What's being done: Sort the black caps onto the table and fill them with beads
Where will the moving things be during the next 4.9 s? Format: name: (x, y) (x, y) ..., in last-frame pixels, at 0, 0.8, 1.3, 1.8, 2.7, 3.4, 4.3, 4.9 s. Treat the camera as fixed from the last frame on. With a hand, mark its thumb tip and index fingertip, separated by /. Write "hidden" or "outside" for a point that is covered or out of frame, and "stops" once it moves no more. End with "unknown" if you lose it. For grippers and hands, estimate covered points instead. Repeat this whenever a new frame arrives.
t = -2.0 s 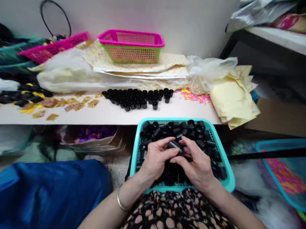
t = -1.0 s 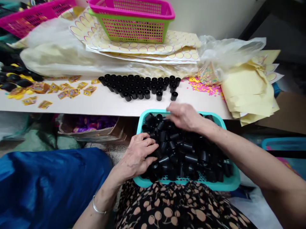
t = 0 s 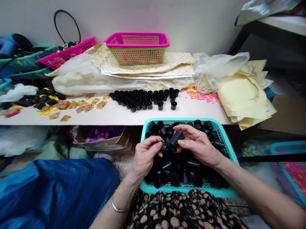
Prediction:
black plastic cap: (174, 106) (174, 106) (174, 106) (174, 106) (171, 98) stops
black plastic cap: (176, 139) (184, 139) (175, 144) (173, 137) (155, 98) hidden hidden hidden
black plastic cap insert: (164, 148) (173, 146) hidden hidden hidden hidden hidden hidden
black plastic cap: hidden hidden hidden hidden hidden hidden (200, 123) (199, 132)
left hand: (163, 144)/(163, 141) (182, 153)/(179, 144) (181, 156)/(173, 137) (173, 146)/(172, 129) (158, 104)/(158, 104) (156, 128)/(158, 124) (166, 142)/(170, 143) (169, 143)/(174, 139)
right hand: (178, 143)/(174, 130) (186, 143)/(183, 130) (180, 148)/(175, 134) (176, 138)/(169, 136) (167, 102)/(171, 100) (171, 135)/(170, 133) (207, 120)/(201, 117) (201, 136)/(201, 126)

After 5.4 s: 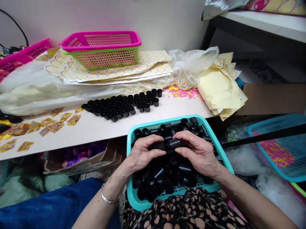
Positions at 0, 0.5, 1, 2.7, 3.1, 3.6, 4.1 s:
black plastic cap: (175, 144) (160, 143) (136, 116) (140, 113) stops
black plastic cap: hidden hidden hidden hidden (166, 130) (164, 139) (177, 131)
black plastic cap insert: hidden hidden hidden (149, 146) (155, 143) stops
left hand: (166, 152)/(165, 143) (168, 152)/(170, 138) (139, 120)/(138, 115) (154, 152)/(150, 140) (162, 150)/(158, 137) (169, 151)/(165, 137) (164, 152)/(161, 137)
right hand: (178, 149)/(175, 140) (165, 169)/(161, 134) (166, 146)/(168, 147) unknown

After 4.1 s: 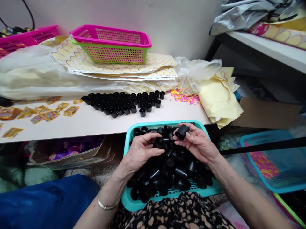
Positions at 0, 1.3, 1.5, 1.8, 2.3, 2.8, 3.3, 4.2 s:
black plastic cap: (182, 132) (179, 149) (175, 153) (165, 147) (128, 117) (136, 115) stops
black plastic cap insert: (159, 143) (167, 151) (166, 153) hidden hidden hidden hidden hidden
black plastic cap insert: hidden hidden hidden hidden (189, 131) (171, 146) (181, 139) hidden
left hand: (165, 152)/(163, 137) (174, 161)/(176, 151) (175, 163)/(177, 152) (172, 158)/(171, 146) (136, 120)/(129, 115) (146, 128)/(142, 121) (173, 150)/(172, 144) (174, 146)/(172, 140)
right hand: (184, 135)/(180, 127) (182, 155)/(179, 143) (178, 157)/(174, 146) (170, 154)/(165, 142) (182, 132)/(181, 125) (170, 152)/(167, 148) (182, 133)/(181, 131) (171, 142)/(160, 125)

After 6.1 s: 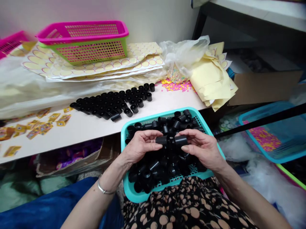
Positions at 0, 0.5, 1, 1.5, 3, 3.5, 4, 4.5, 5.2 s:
black plastic cap: (181, 140) (178, 139) (169, 140) (112, 125) (115, 118) stops
black plastic cap: hidden hidden hidden hidden (189, 134) (193, 138) (197, 127) (206, 132) (209, 141)
left hand: (163, 148)/(163, 137) (164, 147)/(165, 137) (163, 148)/(165, 137) (121, 130)/(117, 124) (160, 143)/(161, 146) (161, 151)/(168, 146) (169, 143)/(166, 135) (164, 146)/(175, 143) (169, 144)/(168, 144)
right hand: (182, 148)/(181, 135) (180, 145)/(178, 134) (174, 145)/(171, 133) (160, 125)/(156, 118) (188, 143)/(187, 130) (194, 145)/(194, 133) (196, 130)/(196, 121) (204, 137)/(205, 126) (208, 147)/(208, 136)

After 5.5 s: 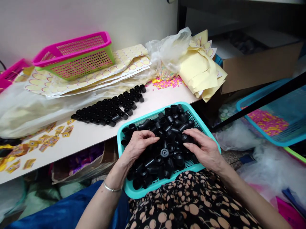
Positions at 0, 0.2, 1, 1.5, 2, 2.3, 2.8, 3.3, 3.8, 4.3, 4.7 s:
black plastic cap: (187, 139) (174, 141) (170, 141) (158, 142) (100, 130) (102, 131) (102, 130) hidden hidden hidden hidden
black plastic cap insert: (156, 135) (158, 138) (161, 140) hidden hidden hidden hidden hidden hidden hidden hidden
left hand: (160, 139)/(156, 140) (164, 142)/(160, 141) (162, 144)/(168, 137) (166, 146)/(167, 136) (106, 128)/(101, 127) (109, 129)/(104, 127) (108, 127)/(103, 126) (113, 122)/(85, 126) (103, 122)/(76, 126) (104, 119)/(77, 121) (104, 119)/(78, 118)
right hand: (187, 143)/(183, 133) (177, 147)/(169, 137) (175, 145)/(168, 137) (162, 151)/(158, 135) (129, 119)/(130, 120) (112, 122)/(113, 124) (108, 120)/(104, 119) (135, 114)/(134, 112) (124, 126)/(113, 112) (115, 119)/(108, 112) (114, 114)/(113, 104)

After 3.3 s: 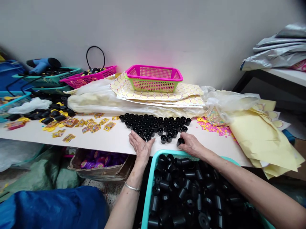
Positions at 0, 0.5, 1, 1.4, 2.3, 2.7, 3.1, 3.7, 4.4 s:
black plastic cap: hidden hidden hidden hidden hidden hidden hidden (237, 218) outside
black plastic cap insert: hidden hidden hidden hidden (209, 211) (207, 209) (202, 200) (207, 205) hidden
left hand: (154, 139)/(132, 131) (145, 134)/(126, 126) (147, 131)/(128, 123) (147, 131)/(130, 120) (216, 226)/(213, 216) (207, 209)/(205, 197) (206, 206)/(202, 192) (213, 211)/(208, 198) outside
right hand: (181, 144)/(181, 141) (165, 149)/(163, 132) (159, 138)/(155, 128) (167, 137)/(168, 125) (251, 228)/(249, 216) (233, 221)/(226, 214) (223, 221)/(218, 222) (243, 228)/(238, 213) outside/(207, 219)

